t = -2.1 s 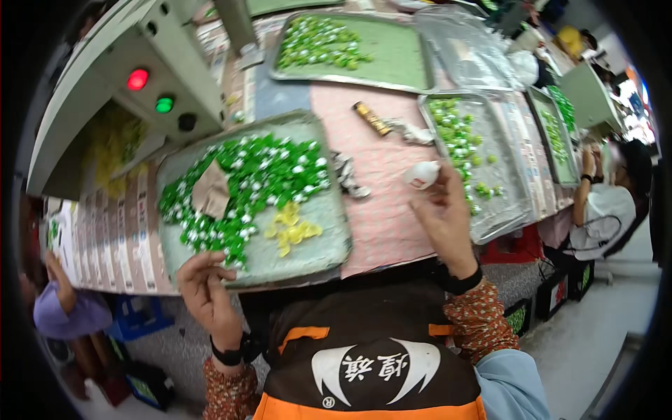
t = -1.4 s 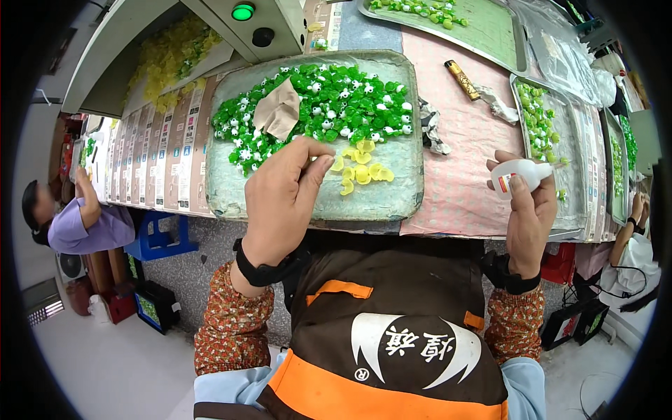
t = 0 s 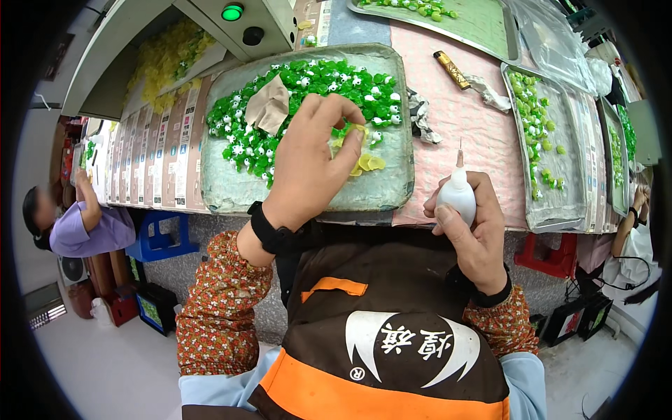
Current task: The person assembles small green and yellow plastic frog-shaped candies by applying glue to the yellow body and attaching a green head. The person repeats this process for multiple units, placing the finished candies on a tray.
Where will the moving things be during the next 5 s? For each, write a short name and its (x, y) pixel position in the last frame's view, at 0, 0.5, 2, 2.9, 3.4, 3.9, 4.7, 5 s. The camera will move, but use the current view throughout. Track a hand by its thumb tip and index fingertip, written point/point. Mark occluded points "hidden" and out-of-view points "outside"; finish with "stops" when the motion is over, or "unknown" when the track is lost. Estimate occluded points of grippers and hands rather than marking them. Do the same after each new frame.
white glue bottle: (456, 198) (429, 187) (413, 208) (433, 255) (427, 277) (421, 279) (418, 273) (427, 267)
yellow plastic shell piece: (358, 129) (385, 195) (383, 226) (364, 225) stops
left hand: (357, 132)/(357, 121) (380, 185)/(378, 182) (372, 225)/(380, 215) (347, 227)/(374, 211) (344, 228)/(371, 210) (349, 230)/(373, 213) (347, 224)/(375, 215) (343, 220)/(371, 213)
right hand: (441, 207)/(447, 185) (397, 203)/(415, 174) (393, 222)/(405, 195) (416, 274)/(424, 227) (405, 290)/(418, 255) (400, 289)/(413, 255) (398, 284)/(411, 250) (405, 278)/(422, 246)

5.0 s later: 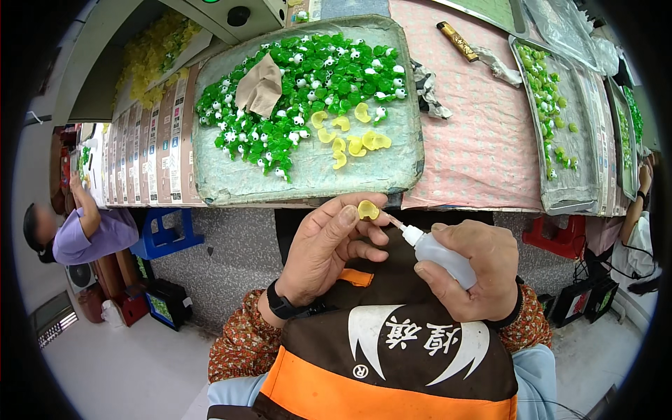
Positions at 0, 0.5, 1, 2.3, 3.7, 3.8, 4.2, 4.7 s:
white glue bottle: (442, 257) (435, 256) (442, 256) (426, 252) (424, 260) (425, 261) (423, 264) (414, 261)
right hand: (418, 269)/(436, 234) (415, 266)/(430, 231) (420, 267)/(436, 232) (408, 258)/(420, 229) (406, 270)/(419, 238) (407, 270)/(420, 239) (404, 274)/(419, 240) (398, 270)/(413, 238)

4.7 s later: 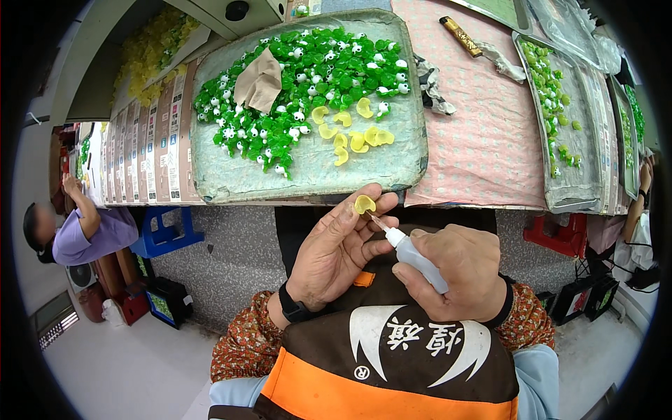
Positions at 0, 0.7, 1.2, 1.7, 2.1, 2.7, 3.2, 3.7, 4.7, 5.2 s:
white glue bottle: (418, 260) (415, 259) (417, 257) (458, 238) (524, 132) (513, 129) stops
yellow plastic shell piece: (364, 205) (366, 202) (365, 201) (364, 202) (377, 211) (360, 204) (324, 188) (329, 190) (402, 205) (404, 212)
green and white plastic figure: (381, 110) (381, 110) (381, 110) (381, 110) (381, 110) (381, 110) (379, 109) (395, 110) (405, 211) (407, 214)
left hand: (347, 206)/(377, 187) (355, 206)/(373, 185) (353, 204)/(370, 185) (348, 205)/(367, 188) (361, 213)/(382, 194) (339, 204)/(368, 184) (302, 191)/(331, 168) (307, 192)/(335, 172) (390, 209)/(406, 186) (395, 218)/(408, 193)
right hand: (402, 269)/(417, 237) (402, 264)/(416, 235) (404, 262)/(416, 233) (431, 250)/(463, 208) (517, 138)/(527, 113) (501, 154)/(514, 138) (403, 113)/(390, 104) (409, 114)/(398, 102) (425, 231)/(416, 218) (427, 230)/(418, 222)

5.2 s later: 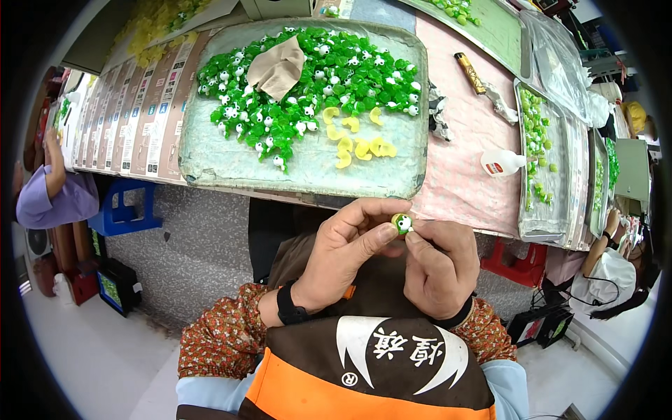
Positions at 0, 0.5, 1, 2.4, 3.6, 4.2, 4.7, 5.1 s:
yellow plastic shell piece: (398, 223) (396, 223) (395, 223) (396, 224) (383, 225) (378, 226) (380, 238) (380, 244)
green and white plastic figure: (403, 224) (401, 225) (399, 225) (400, 223) (388, 225) (383, 225) (385, 239) (384, 245)
left hand: (389, 227)/(402, 206) (388, 229)/(397, 208) (388, 233)/(396, 210) (387, 234)/(398, 213) (377, 227)/(383, 213) (367, 221)/(367, 216) (370, 231)/(365, 229) (370, 233)/(365, 236)
right hand: (416, 242)/(414, 233) (413, 243)/(410, 235) (409, 240)/(408, 237) (405, 243)/(409, 229) (406, 231)/(404, 216) (390, 241)/(396, 227) (389, 250)/(401, 245) (388, 256)/(395, 251)

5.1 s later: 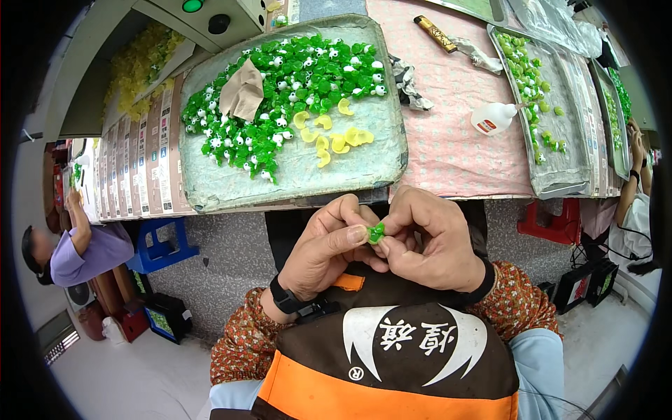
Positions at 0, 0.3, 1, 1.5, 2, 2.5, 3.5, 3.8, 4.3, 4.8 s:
yellow plastic shell piece: (373, 233) (373, 236) (373, 239) (374, 240) (374, 242) (367, 235) (367, 218) (366, 220) (365, 219) (367, 225)
green and white plastic figure: (376, 233) (376, 235) (376, 238) (377, 239) (377, 242) (371, 235) (371, 220) (369, 221) stops
left hand: (359, 224)/(358, 227) (358, 226)/(359, 228) (359, 227)/(357, 233) (359, 227)/(358, 234) (361, 228)/(358, 235) (357, 229)/(358, 225) (356, 224)/(357, 205) (355, 220)/(357, 208) (352, 212)/(356, 209) (357, 212)/(355, 213)
right hand: (384, 243)/(390, 237) (383, 245)/(396, 240) (384, 247)/(398, 243) (383, 249)/(399, 245) (383, 250)/(401, 245) (384, 244)/(392, 240) (385, 226)/(389, 220) (383, 227)/(384, 219) stops

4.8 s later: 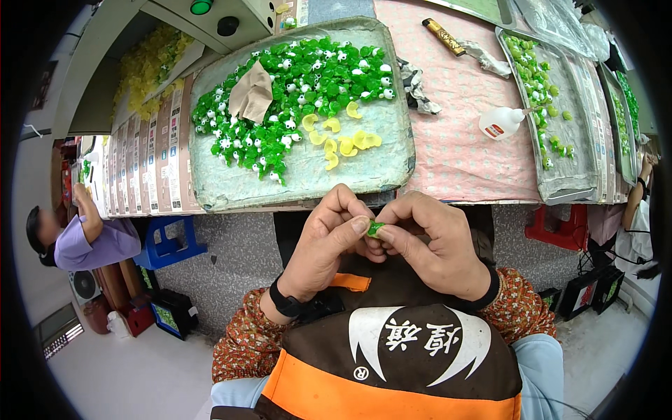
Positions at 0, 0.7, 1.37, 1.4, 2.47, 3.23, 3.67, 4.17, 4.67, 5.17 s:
yellow plastic shell piece: (373, 228) (371, 229) (368, 234) (368, 235) (369, 237) (370, 245) (369, 244) (374, 246) (375, 249) (375, 253)
green and white plastic figure: (376, 229) (375, 230) (372, 235) (372, 236) (373, 237) (373, 245) (372, 243) (378, 246) (379, 249) (379, 253)
left hand: (363, 215)/(362, 216) (366, 230)/(368, 215) (365, 235)/(369, 223) (364, 235)/(369, 223) (358, 233)/(360, 224) (360, 240)/(354, 231) (358, 236)/(357, 227) (365, 247)/(360, 233) (368, 246)/(360, 237) (369, 248)/(358, 240)
right hand: (388, 230)/(387, 224) (385, 236)/(390, 225) (386, 241)/(389, 229) (386, 241)/(389, 229) (385, 248)/(389, 234) (383, 253)/(389, 241) (384, 254)/(389, 237) (392, 257)/(396, 243) (392, 261)/(397, 249) (389, 262)/(397, 254)

